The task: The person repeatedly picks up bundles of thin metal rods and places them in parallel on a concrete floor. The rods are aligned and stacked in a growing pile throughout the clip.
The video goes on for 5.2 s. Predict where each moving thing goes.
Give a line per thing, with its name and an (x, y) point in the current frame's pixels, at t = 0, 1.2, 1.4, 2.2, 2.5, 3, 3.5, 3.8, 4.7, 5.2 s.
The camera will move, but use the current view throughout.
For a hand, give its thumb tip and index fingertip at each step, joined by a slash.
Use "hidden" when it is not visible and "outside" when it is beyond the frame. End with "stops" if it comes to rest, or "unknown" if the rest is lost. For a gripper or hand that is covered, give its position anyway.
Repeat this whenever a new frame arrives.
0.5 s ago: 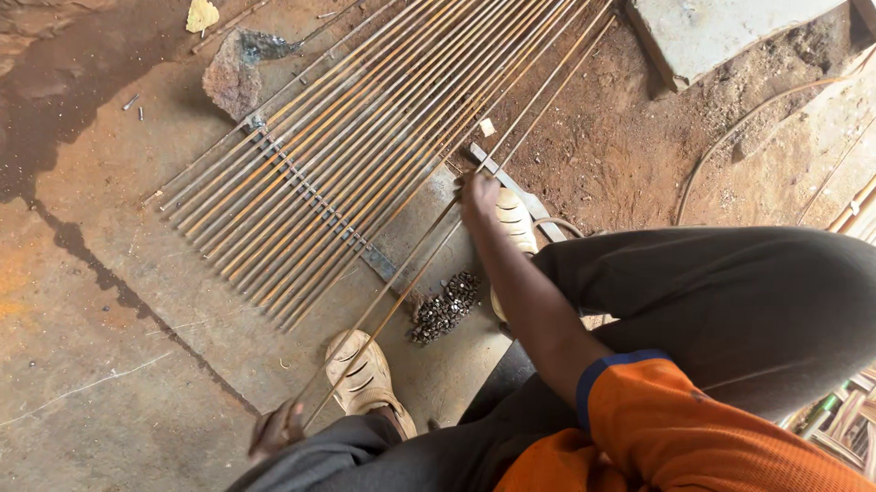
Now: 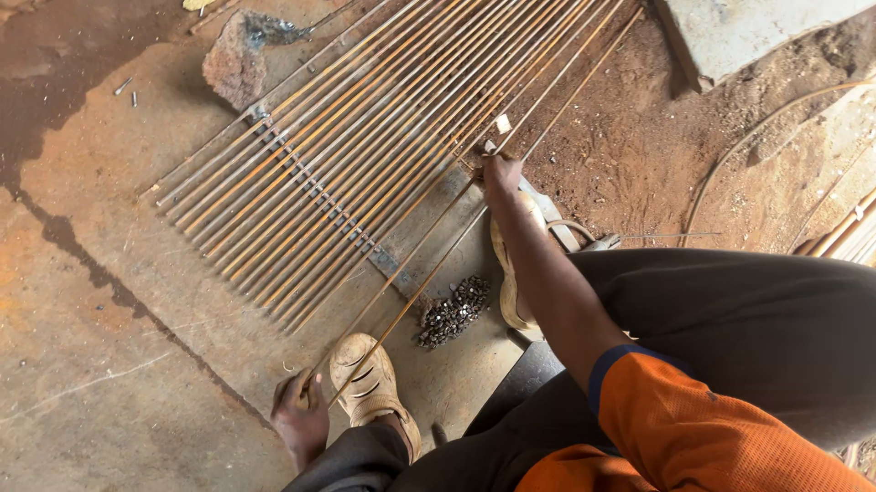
thin rusty metal rod: (469, 183) (463, 168) (455, 167) (462, 167) stops
left hand: (315, 375)/(308, 369) (321, 338)/(278, 333) (320, 337)/(276, 333) (320, 339)/(275, 328) (307, 354)/(259, 352) (297, 373)/(250, 377) (325, 404)/(314, 402) (326, 423)/(319, 420) (326, 423)/(323, 423) (315, 422)/(312, 422)
right hand: (484, 152)/(480, 150) (477, 143)/(490, 141) (476, 143)/(496, 140) (477, 135)/(489, 133) (453, 232)/(454, 224) (455, 297)/(455, 293) (421, 254)/(420, 259) (398, 247)/(394, 242) (398, 247)/(392, 249) (408, 215)/(406, 222)

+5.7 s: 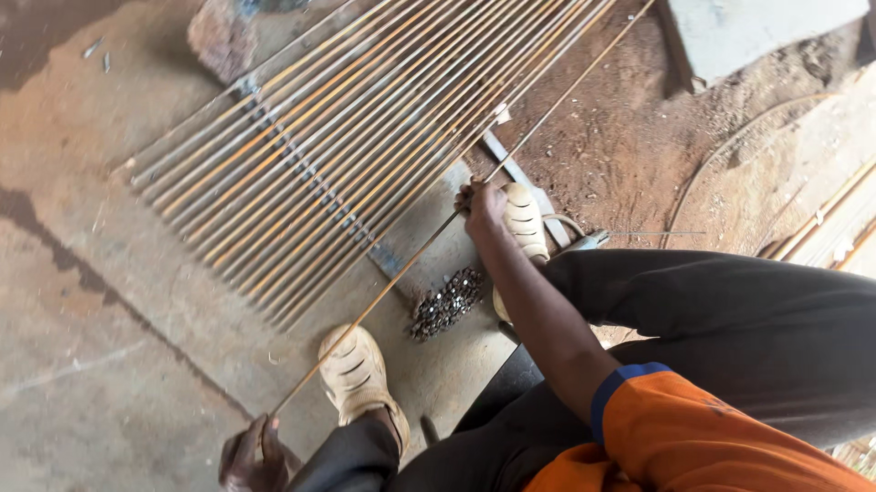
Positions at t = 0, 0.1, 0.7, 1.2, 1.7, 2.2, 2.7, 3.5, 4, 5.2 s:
thin rusty metal rod: (475, 193) (473, 191) (482, 173) (477, 166) (475, 159) (472, 160) stops
left hand: (273, 416)/(265, 411) (279, 408)/(271, 404) (316, 371)/(308, 361) (316, 352)/(309, 350) (313, 340)/(274, 333) (314, 333)/(267, 326) (313, 332)/(269, 322) (312, 332)/(270, 319) (307, 336)/(265, 326) (284, 388)/(243, 387)
right hand: (478, 175)/(470, 175) (483, 169)/(475, 168) (502, 137)/(494, 137) (499, 128)/(500, 130) (488, 124)/(505, 130) (490, 120)/(498, 127) (487, 121)/(495, 126) (488, 121)/(492, 125) (486, 122)/(493, 120) (451, 277)/(443, 281)

